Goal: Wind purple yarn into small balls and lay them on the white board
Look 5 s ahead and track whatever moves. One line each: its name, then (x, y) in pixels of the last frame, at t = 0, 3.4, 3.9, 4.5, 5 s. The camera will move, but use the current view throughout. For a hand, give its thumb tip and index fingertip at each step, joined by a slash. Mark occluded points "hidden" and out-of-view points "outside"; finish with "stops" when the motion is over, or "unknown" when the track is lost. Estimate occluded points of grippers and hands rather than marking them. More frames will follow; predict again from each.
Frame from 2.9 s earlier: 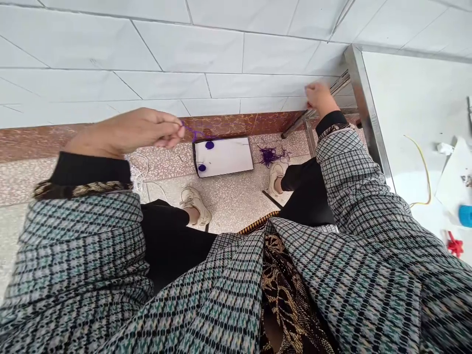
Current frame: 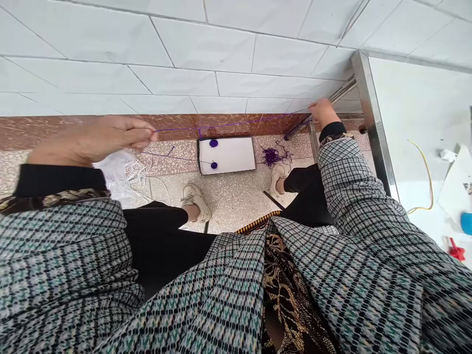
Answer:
loose purple yarn strand: (225, 125) (206, 105) (254, 116) (228, 128) (241, 107)
right hand: (305, 105)/(298, 107) (322, 98)/(323, 99) (328, 113)/(329, 111) (225, 128)/(232, 136) (278, 89)/(271, 90)

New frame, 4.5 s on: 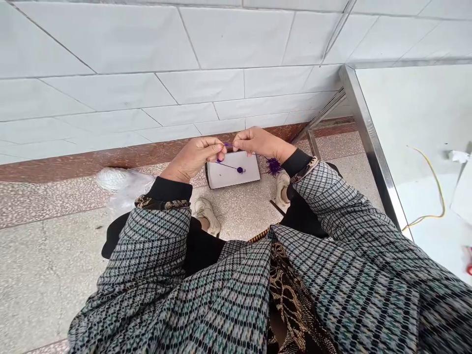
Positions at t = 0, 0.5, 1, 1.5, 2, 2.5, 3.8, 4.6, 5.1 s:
loose purple yarn strand: (229, 147) (240, 126) (209, 117) (232, 150) (248, 131) (237, 141) (233, 140) (239, 130) (226, 136)
left hand: (225, 150)/(221, 154) (210, 154)/(198, 162) (93, 122)/(95, 154) (238, 152)/(233, 158) (189, 159)/(191, 162) unknown
right hand: (227, 146)/(234, 153) (273, 104)/(267, 106) (328, 102)/(320, 103) (226, 149)/(232, 149) (308, 109)/(304, 115) (299, 109)/(293, 113) (307, 116)/(303, 118) (291, 120)/(292, 124) (303, 114)/(307, 116)

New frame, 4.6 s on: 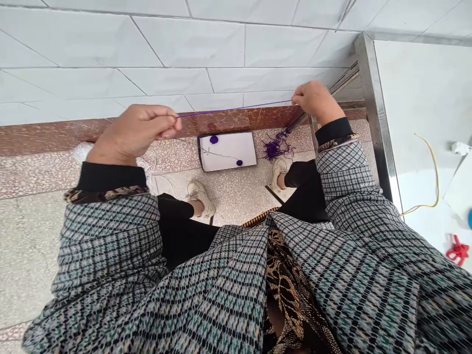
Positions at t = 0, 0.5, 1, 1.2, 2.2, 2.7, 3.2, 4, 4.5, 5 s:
loose purple yarn strand: (236, 108) (221, 113) (224, 128) (229, 117) (224, 135) (233, 110) (230, 109) (234, 97) (209, 112) (228, 124)
left hand: (175, 121)/(176, 128) (123, 126)/(121, 125) (217, 132)/(216, 137) (218, 133)/(215, 141) (219, 132)/(215, 141) (165, 127)/(164, 131) (142, 124)/(143, 126) (164, 120)/(167, 125) (114, 121)/(116, 115) (221, 130)/(221, 137)
right hand: (295, 101)/(295, 105) (307, 96)/(311, 99) (232, 108)/(222, 103) (236, 106)/(242, 113) (236, 96)/(230, 93) (299, 101)/(300, 107) (276, 108)/(281, 111) (300, 85)/(296, 89) unknown

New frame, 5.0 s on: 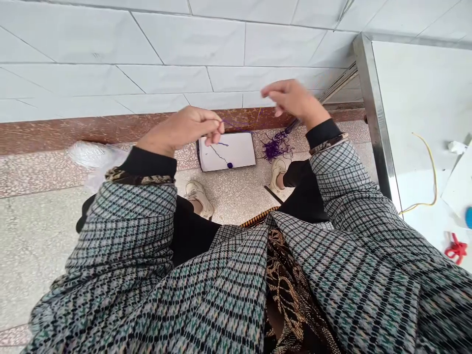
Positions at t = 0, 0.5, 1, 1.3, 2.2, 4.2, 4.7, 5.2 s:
loose purple yarn strand: (228, 123) (245, 107) (212, 120) (225, 124) (230, 119) (230, 128) (190, 86) (233, 131)
left hand: (220, 129)/(221, 136) (183, 131)/(181, 135) (179, 128)/(178, 137) (220, 129)/(220, 138) (159, 127)/(163, 134) unknown
right hand: (269, 96)/(260, 98) (304, 97)/(301, 101) (246, 119)/(252, 119) (220, 126)/(223, 129) (317, 109)/(317, 107) (222, 132)/(233, 136) (301, 111)/(310, 103) (227, 115)/(225, 117)

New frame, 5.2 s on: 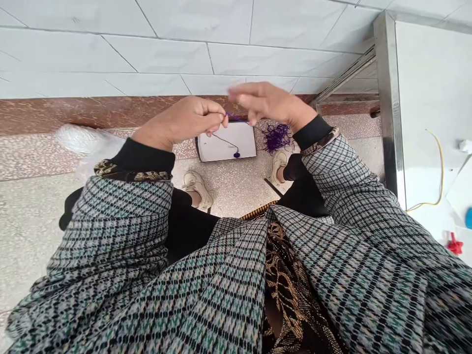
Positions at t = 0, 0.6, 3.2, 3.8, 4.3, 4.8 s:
loose purple yarn strand: (235, 119) (231, 110) (228, 60) (232, 105) (243, 65) (216, 96)
left hand: (217, 119)/(222, 129) (204, 126)/(207, 130) unknown
right hand: (228, 101)/(226, 103) (253, 101)/(257, 106) (312, 67)/(317, 81) (237, 101)/(244, 108) (328, 28)/(323, 48) (251, 80)/(250, 92)

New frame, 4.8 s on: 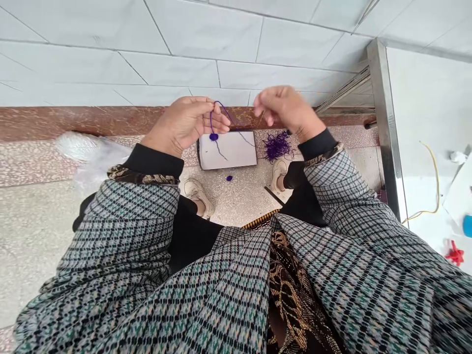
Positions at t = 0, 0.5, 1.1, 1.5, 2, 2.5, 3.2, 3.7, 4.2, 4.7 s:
small purple yarn ball: (229, 178) (229, 178) (229, 178) (229, 178) (229, 178) (232, 175) (246, 154) (191, 111) (246, 134) (283, 146)
loose purple yarn strand: (223, 108) (222, 109) (216, 118) (289, 103) (294, 93) (275, 116) (268, 126) (258, 131) (259, 136) (264, 139)
left hand: (220, 109)/(220, 113) (198, 94)/(195, 94) (157, 94)/(156, 91) (212, 126)/(217, 131) (230, 187)/(229, 183) (232, 186)/(235, 184) (240, 156)/(240, 152) (198, 113)/(194, 108) (233, 133)/(235, 121) (262, 146)/(266, 143)
right hand: (255, 94)/(255, 104) (221, 129)/(231, 134) (260, 121)/(270, 126) (319, 67)/(323, 71) (294, 87)/(311, 101) (269, 114)/(281, 125) (271, 122)/(269, 126) (263, 126)/(258, 130) (263, 135)/(257, 138) (263, 133)/(257, 135)

